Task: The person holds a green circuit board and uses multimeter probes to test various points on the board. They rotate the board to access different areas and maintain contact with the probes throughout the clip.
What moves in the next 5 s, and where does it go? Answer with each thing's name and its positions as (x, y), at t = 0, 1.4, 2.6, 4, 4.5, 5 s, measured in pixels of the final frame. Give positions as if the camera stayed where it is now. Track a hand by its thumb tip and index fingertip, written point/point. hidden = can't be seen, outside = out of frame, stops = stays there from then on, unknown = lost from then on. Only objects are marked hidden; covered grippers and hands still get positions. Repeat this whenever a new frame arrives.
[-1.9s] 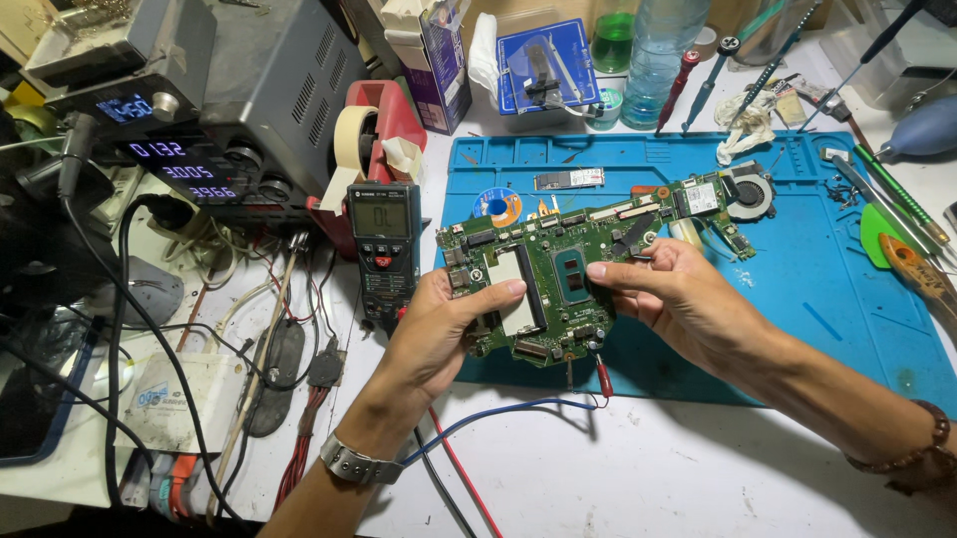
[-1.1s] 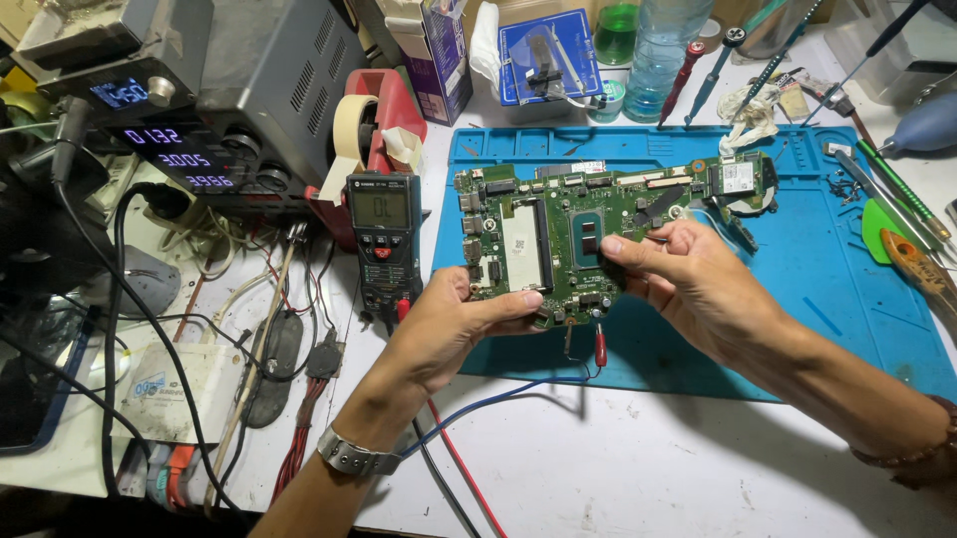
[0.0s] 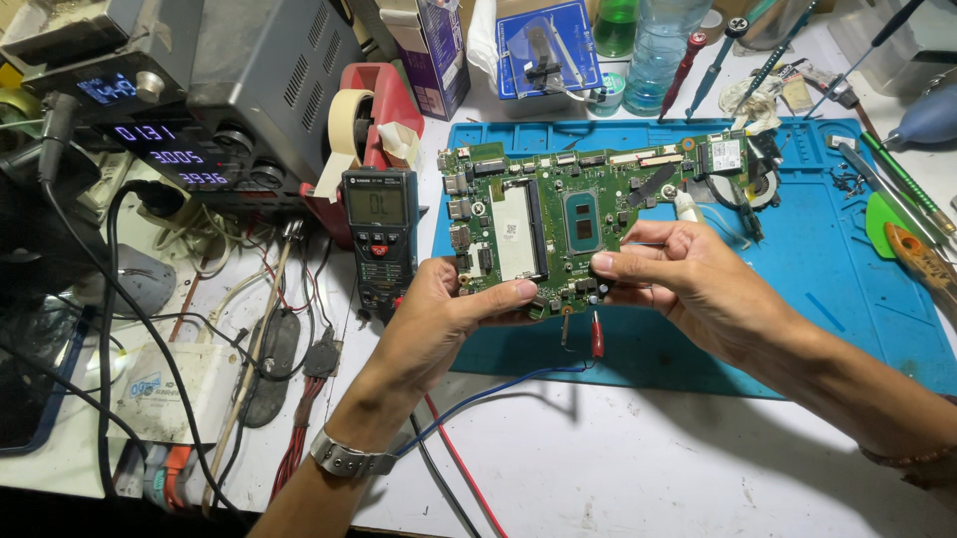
green laptop motherboard: (576, 218) (582, 224) (572, 250) (563, 250) (555, 244) (548, 238)
red alligator clip with blue lead: (597, 336) (601, 339) (603, 359) (605, 362) (598, 353) (594, 349)
bare metal clip with blue lead: (565, 330) (569, 333) (568, 355) (571, 359) (566, 350) (562, 347)
left hand: (538, 282)/(532, 274) (548, 288)/(541, 279) (495, 232)/(502, 226) (517, 263)/(510, 255) (519, 257)/(505, 250) (509, 250)/(496, 245)
right hand: (598, 258)/(613, 267) (609, 251)/(634, 248) (598, 269)/(627, 260) (653, 188)/(647, 193) (700, 157)/(688, 174) (679, 162)/(651, 183)

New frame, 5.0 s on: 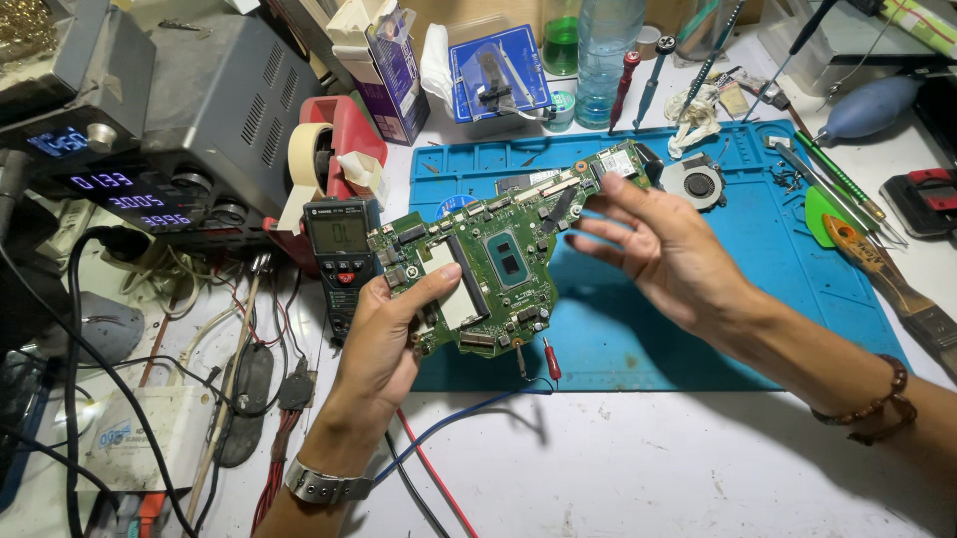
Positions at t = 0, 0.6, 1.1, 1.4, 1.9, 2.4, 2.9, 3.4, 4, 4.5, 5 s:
green laptop motherboard: (499, 256) (518, 228) (535, 222) (542, 222) (549, 228) (553, 226) (554, 224) (554, 224) (550, 224) (557, 229) (557, 228)
red alligator clip with blue lead: (550, 360) (554, 337) (553, 332) (553, 334) (556, 342) stops
bare metal clip with blue lead: (520, 360) (526, 334) (525, 325) (525, 325) (526, 334) stops
left hand: (461, 271)/(450, 266) (485, 292)/(482, 284) (498, 301)/(494, 292) (497, 299)/(487, 286) (477, 290)/(477, 285) (494, 297)/(492, 287) stops
right hand: (614, 175)/(595, 195) (551, 275)/(553, 275) (550, 267)/(567, 269) (548, 270)/(580, 279) (547, 277)/(570, 295) (555, 274)/(578, 294) (558, 273)/(574, 282) (558, 276)/(568, 281) (547, 282)/(576, 280) (538, 300)/(581, 289) (548, 302)/(570, 288)

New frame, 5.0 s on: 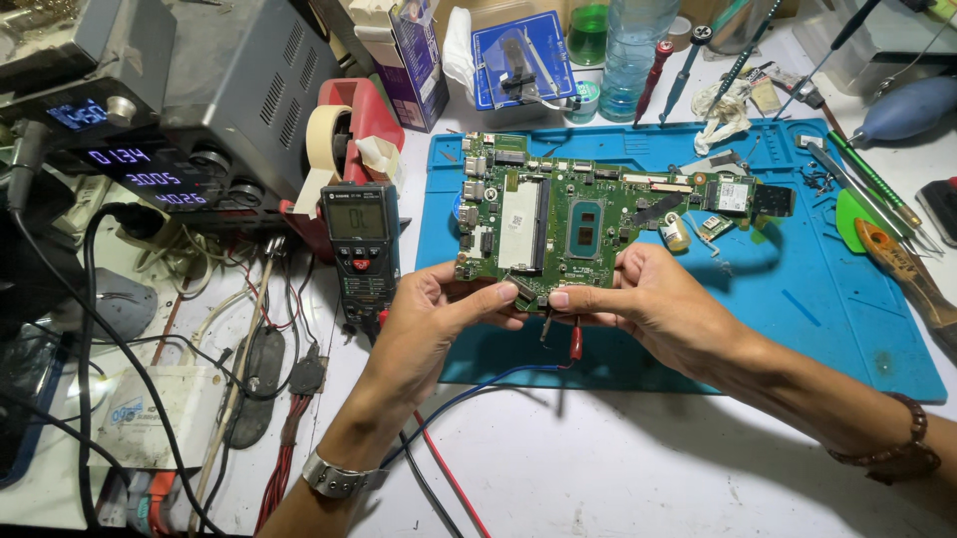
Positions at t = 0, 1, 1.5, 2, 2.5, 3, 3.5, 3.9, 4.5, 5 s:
left hand: (519, 289)/(517, 281) (519, 292)/(511, 291) (516, 288)/(510, 286) (522, 293)/(521, 292) (522, 297)/(523, 292) (494, 267)/(505, 273) stops
right hand: (567, 297)/(589, 284) (555, 299)/(580, 294) (582, 279)/(596, 274) (571, 283)/(591, 273) (570, 283)/(589, 275) (568, 283)/(587, 276) (568, 282)/(588, 275) (569, 278)/(586, 270) (578, 277)/(589, 273) (579, 277)/(593, 274)

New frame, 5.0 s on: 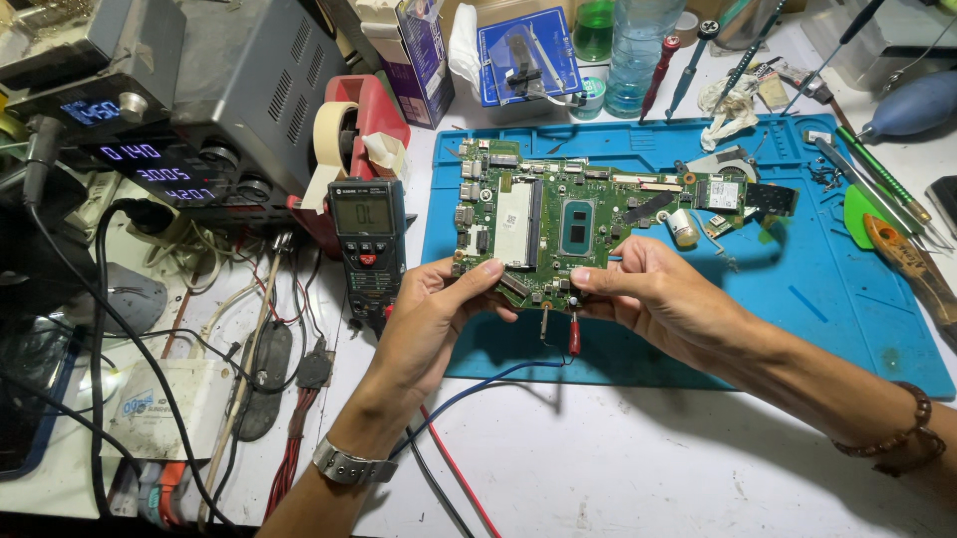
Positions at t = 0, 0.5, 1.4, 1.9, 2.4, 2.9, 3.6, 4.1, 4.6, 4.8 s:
green laptop motherboard: (574, 220) (574, 220) (569, 230) (573, 230) (575, 227) (575, 230) (574, 226) (596, 213) (593, 221) (588, 221)
red alligator clip with blue lead: (574, 335) (575, 335) (577, 343) (577, 342) (578, 339) (577, 344) (576, 341) (593, 331) stops
bare metal clip with blue lead: (544, 326) (544, 326) (544, 333) (545, 333) (547, 330) (545, 332) (543, 330) (569, 317) (574, 323) (573, 326)
left hand: (499, 263)/(513, 272) (502, 263)/(511, 274) (559, 301)/(494, 194) (554, 297)/(511, 204) (548, 299)/(524, 213) (545, 300)/(522, 217) (543, 296)/(520, 218) (558, 307)/(547, 224) (516, 291)/(585, 293) (532, 291)/(582, 301)
right hand: (583, 272)/(598, 270) (584, 272)/(603, 270) (573, 283)/(631, 275) (573, 281)/(636, 271) (575, 280)/(636, 270) (575, 282)/(636, 272) (573, 281)/(630, 266) (566, 265)/(626, 244) (565, 272)/(633, 272) (568, 270)/(644, 259)

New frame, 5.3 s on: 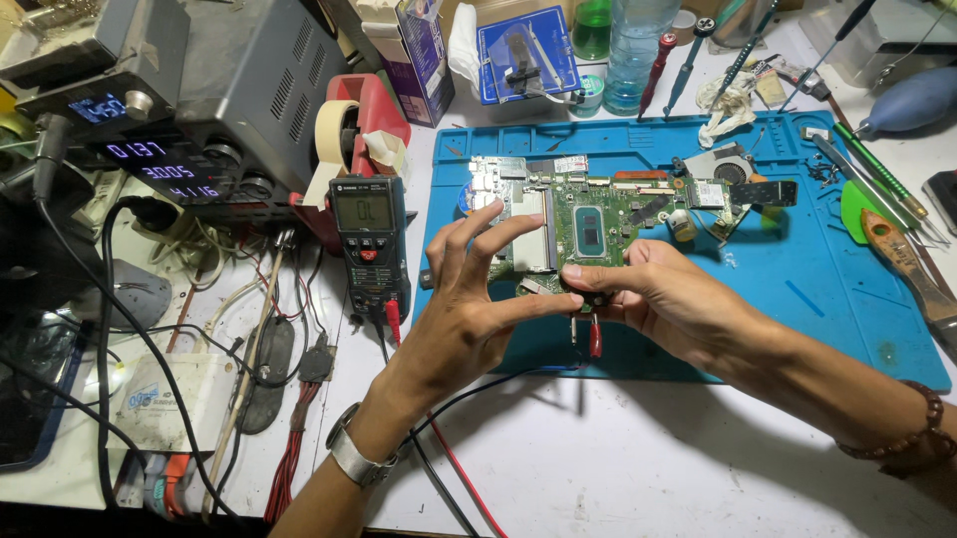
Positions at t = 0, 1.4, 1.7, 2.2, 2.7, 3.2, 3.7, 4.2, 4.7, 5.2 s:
green laptop motherboard: (586, 226) (587, 227) (585, 228) (588, 223) (595, 207) (558, 190) stops
red alligator clip with blue lead: (595, 338) (599, 334) (599, 336) (597, 333) (594, 311) (570, 301) (569, 316) (578, 318) stops
bare metal clip with blue lead: (573, 329) (578, 324) (578, 326) (577, 323) (577, 300) (550, 296) stops
left hand: (532, 294)/(579, 306) (521, 284)/(568, 290) (515, 282)/(568, 289) (515, 279)/(566, 289) (507, 256)/(452, 172) (468, 246)/(447, 200) (477, 246)/(456, 199) (479, 248)/(459, 202) (470, 245)/(451, 201) (472, 247)/(449, 200)
right hand: (562, 274)/(608, 282) (569, 271)/(635, 261) (568, 273)/(638, 265) (572, 271)/(640, 257) (577, 252)/(653, 278) (565, 261)/(561, 286) (562, 308)/(560, 316) (573, 320)/(576, 321) (578, 330)/(592, 338) (571, 352)/(580, 292)

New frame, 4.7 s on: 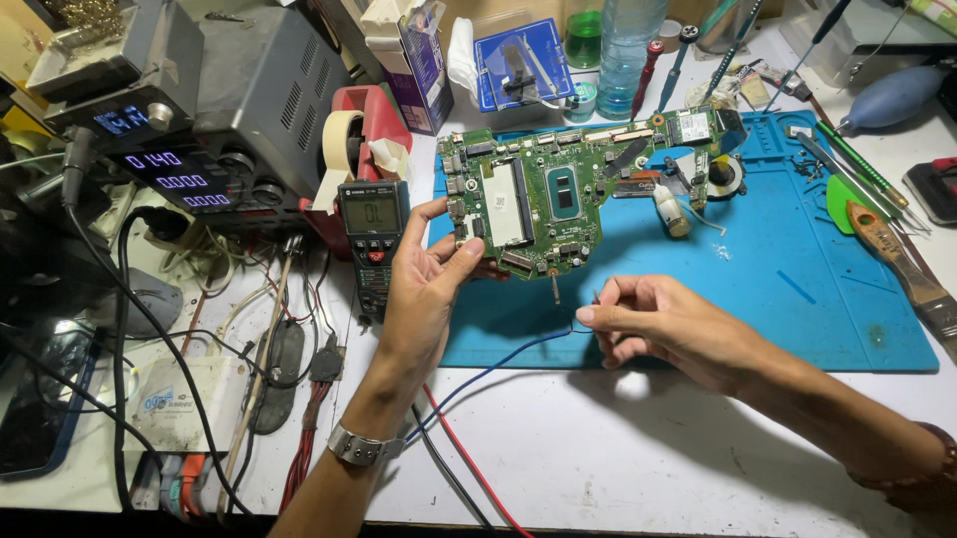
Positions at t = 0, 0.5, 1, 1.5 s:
green laptop motherboard: (558, 190) (559, 191) (574, 196) (601, 205)
red alligator clip with blue lead: (592, 309) (586, 312) (590, 325) (595, 338)
bare metal clip with blue lead: (555, 290) (555, 291) (562, 299) (566, 327)
left hand: (475, 241)/(456, 200) (477, 242)/(455, 199) (492, 247)/(467, 200) (496, 260)/(479, 202)
right hand: (581, 320)/(594, 329) (575, 341)/(581, 285) (559, 313)/(557, 307) (767, 159)/(733, 93)

